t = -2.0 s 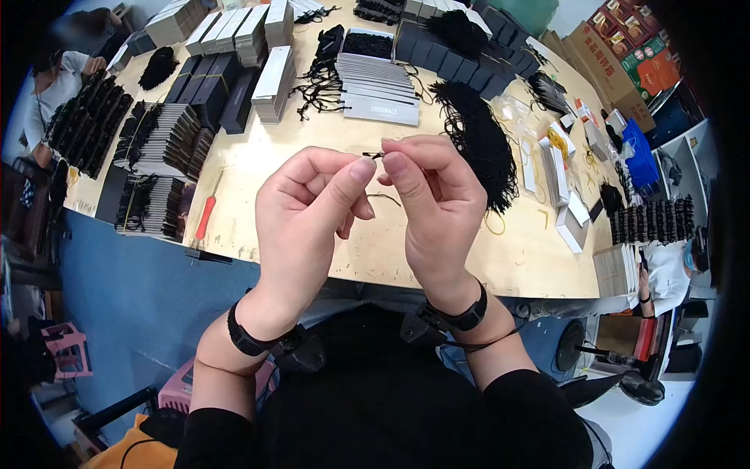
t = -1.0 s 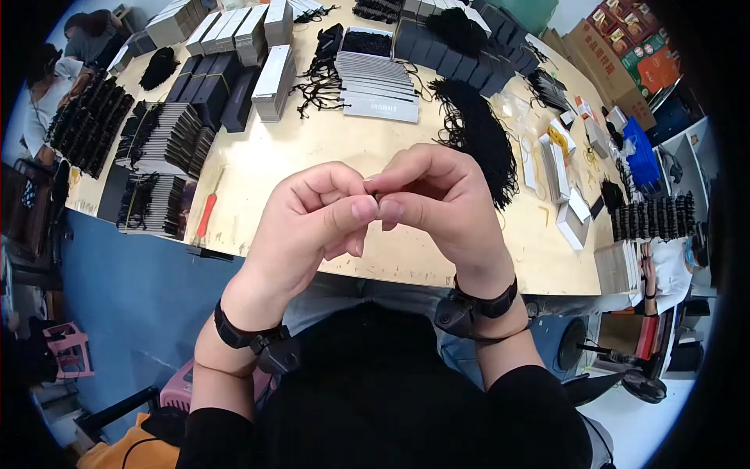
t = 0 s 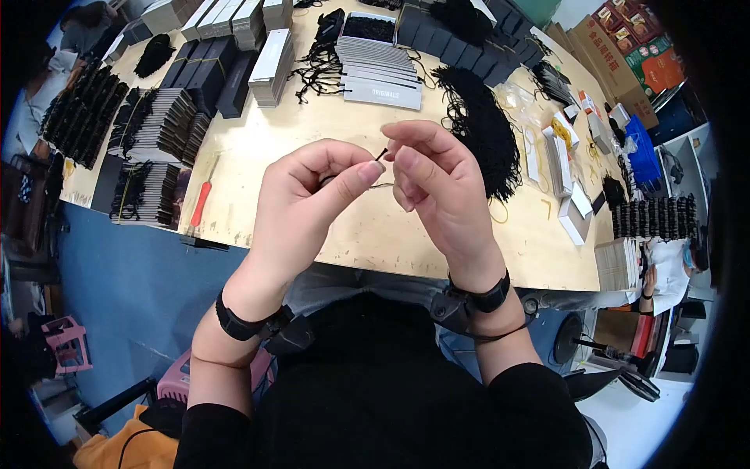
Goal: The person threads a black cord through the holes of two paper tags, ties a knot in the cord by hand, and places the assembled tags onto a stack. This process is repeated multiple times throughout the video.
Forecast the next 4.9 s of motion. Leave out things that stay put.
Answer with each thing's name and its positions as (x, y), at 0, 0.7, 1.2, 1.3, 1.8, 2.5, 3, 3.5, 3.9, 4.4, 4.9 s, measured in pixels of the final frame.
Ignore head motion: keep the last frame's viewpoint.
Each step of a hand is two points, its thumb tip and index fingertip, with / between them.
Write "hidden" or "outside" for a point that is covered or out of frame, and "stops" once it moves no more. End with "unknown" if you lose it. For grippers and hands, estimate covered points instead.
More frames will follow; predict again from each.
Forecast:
black cord: (377, 166) (364, 183) (396, 177) (389, 182) (367, 192) (380, 162) (370, 169) (389, 176) (394, 178) (393, 183) (398, 186)
left hand: (375, 169)/(375, 167) (351, 194)/(362, 162) (357, 179)/(371, 170) (357, 174)/(371, 165) (371, 165)/(384, 158) (348, 181)/(355, 167) (352, 190)/(352, 157) (359, 187)/(360, 170) (361, 172)/(374, 172) (354, 163)/(361, 163) (368, 186)/(369, 171)
right hand: (406, 155)/(391, 146) (411, 174)/(407, 169) (430, 165)/(427, 163) (422, 171)/(414, 160) (389, 178)/(370, 178) (393, 165)/(375, 167) (387, 171)/(385, 167) (382, 184)/(400, 178) (393, 187)/(406, 179) (407, 199)/(422, 196) (421, 191)/(434, 185)

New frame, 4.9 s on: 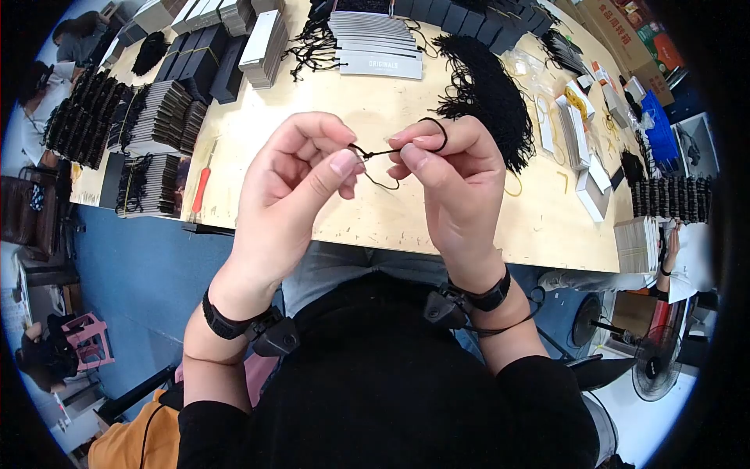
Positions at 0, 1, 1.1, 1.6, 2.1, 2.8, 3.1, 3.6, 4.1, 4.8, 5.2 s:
black cord: (382, 154) (428, 135) (430, 140) (397, 172) (355, 180) (357, 163) (357, 164) (351, 169) (350, 181) (347, 188) (350, 208)
left hand: (347, 156)/(349, 139) (302, 169)/(316, 160) (307, 172)/(315, 168) (306, 168)/(308, 158) (314, 168)/(319, 162) (317, 153)/(320, 148) (320, 155)/(323, 149) (330, 173)/(336, 156) (336, 185)/(342, 165) (330, 192)/(328, 184) (336, 197)/(332, 188)
right hand: (409, 158)/(424, 150) (578, 118)/(573, 103) (586, 117)/(581, 104) (528, 107)/(507, 100) (375, 178)/(379, 168) (367, 173)/(376, 170) (365, 169)/(372, 166) (359, 178)/(361, 162) (357, 186)/(354, 173) (356, 203)/(356, 177) (352, 203)/(350, 190)

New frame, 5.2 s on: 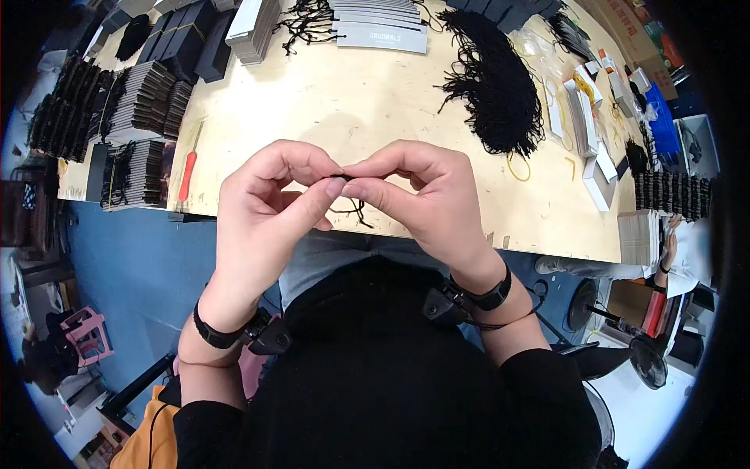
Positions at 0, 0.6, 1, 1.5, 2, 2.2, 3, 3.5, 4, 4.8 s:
black cord: (353, 197) (351, 150) (362, 138) (434, 91) (360, 181) (381, 161) (410, 113) (384, 172) (370, 186) (385, 136)
left hand: (336, 184)/(331, 173) (352, 172)/(342, 153) (354, 155)/(364, 151) (319, 216)/(324, 221) (360, 154)/(376, 145) (365, 143)/(367, 103) (413, 159)/(422, 106) (336, 170)/(337, 158) (363, 156)/(361, 145) (350, 159)/(362, 151)
right hand: (356, 191)/(352, 175) (359, 151)/(350, 142) (383, 118)/(367, 104) (475, 79)/(455, 73) (377, 163)/(367, 157) (379, 157)/(370, 149) (434, 115)/(415, 105) (409, 161)/(406, 163) (376, 189)/(373, 194) (394, 136)/(374, 139)

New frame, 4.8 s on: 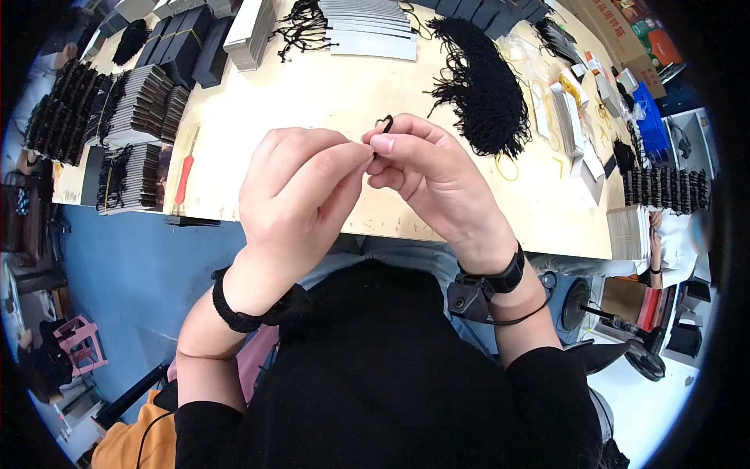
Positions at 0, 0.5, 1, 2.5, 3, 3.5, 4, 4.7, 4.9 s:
black cord: (380, 136) (380, 136) (395, 144) (409, 149) (403, 157) (394, 159) (388, 156) (395, 152) (416, 155)
left hand: (346, 158)/(358, 149) (351, 157)/(354, 144) (358, 169)/(363, 165) (367, 152)/(377, 143) (376, 182)/(379, 178) (359, 175)/(371, 180) (348, 169)/(366, 171) (360, 167)/(350, 158) (366, 165)/(353, 154)
right hand: (388, 136)/(369, 139) (387, 144)/(385, 137) (392, 165)/(411, 153) (406, 165)/(423, 162) (401, 171)/(414, 155) (392, 178)/(408, 164) (388, 168)/(406, 159) (378, 175)/(401, 163) (383, 163)/(407, 160)

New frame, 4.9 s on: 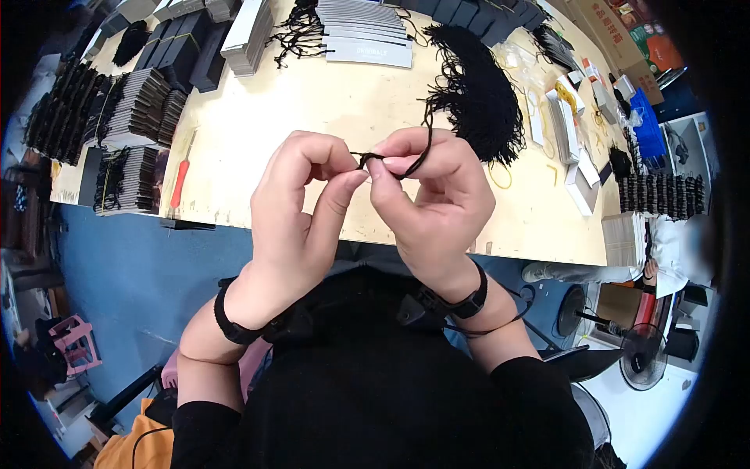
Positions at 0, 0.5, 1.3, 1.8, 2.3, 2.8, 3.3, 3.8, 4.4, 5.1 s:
black cord: (404, 164) (402, 163) (353, 163) (359, 178) (362, 187) (360, 191) (376, 187) (390, 183) (366, 202) (272, 228)
left hand: (356, 173)/(343, 162) (350, 163)/(350, 146) (324, 157)/(325, 163) (347, 177)/(343, 179) (356, 195)/(350, 192) (340, 198)/(341, 189) (347, 193)/(354, 185) (362, 191)/(358, 178) (350, 217)/(339, 214) (259, 255)/(255, 207)
right hand: (372, 172)/(395, 169) (380, 177)/(402, 168) (400, 162)/(421, 157) (373, 185)/(376, 173) (377, 185)/(372, 177) (373, 191)/(368, 184) (389, 184)/(386, 185) (401, 186)/(398, 180) (384, 206)/(390, 195) (295, 227)/(313, 212)

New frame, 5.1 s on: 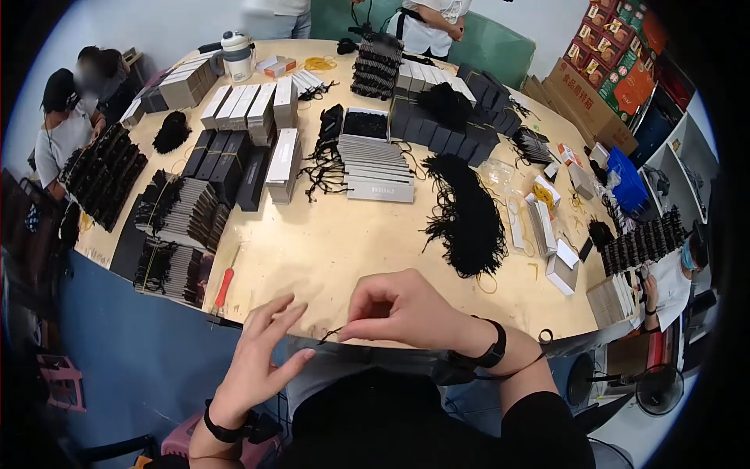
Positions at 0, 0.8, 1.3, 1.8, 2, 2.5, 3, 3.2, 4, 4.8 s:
black cord: (330, 334) (215, 349) (195, 365) (201, 352) (198, 348) (182, 360) (203, 338) (207, 334) (207, 328) (214, 326)
light gray paper tag: (282, 155) (280, 156) (235, 326) (226, 335) (226, 334) (231, 358) (228, 335) (226, 333) (226, 328) (227, 326)
left hand: (309, 352)/(307, 319) (209, 353)/(215, 357) (193, 371)/(199, 369) (199, 358)/(205, 357) (196, 353)/(203, 351) (181, 368)/(187, 366) (201, 344)/(206, 341) (204, 342)/(210, 340) (204, 333)/(211, 335) (210, 334)/(211, 329)
right hand: (346, 334)/(357, 325) (275, 164)/(292, 171) (229, 350)/(221, 337) (218, 341)/(231, 352) (218, 341)/(230, 351) (230, 366)/(227, 357) (220, 343)/(229, 347) (218, 342)/(227, 347) (219, 337)/(231, 347) (223, 338)/(237, 344)

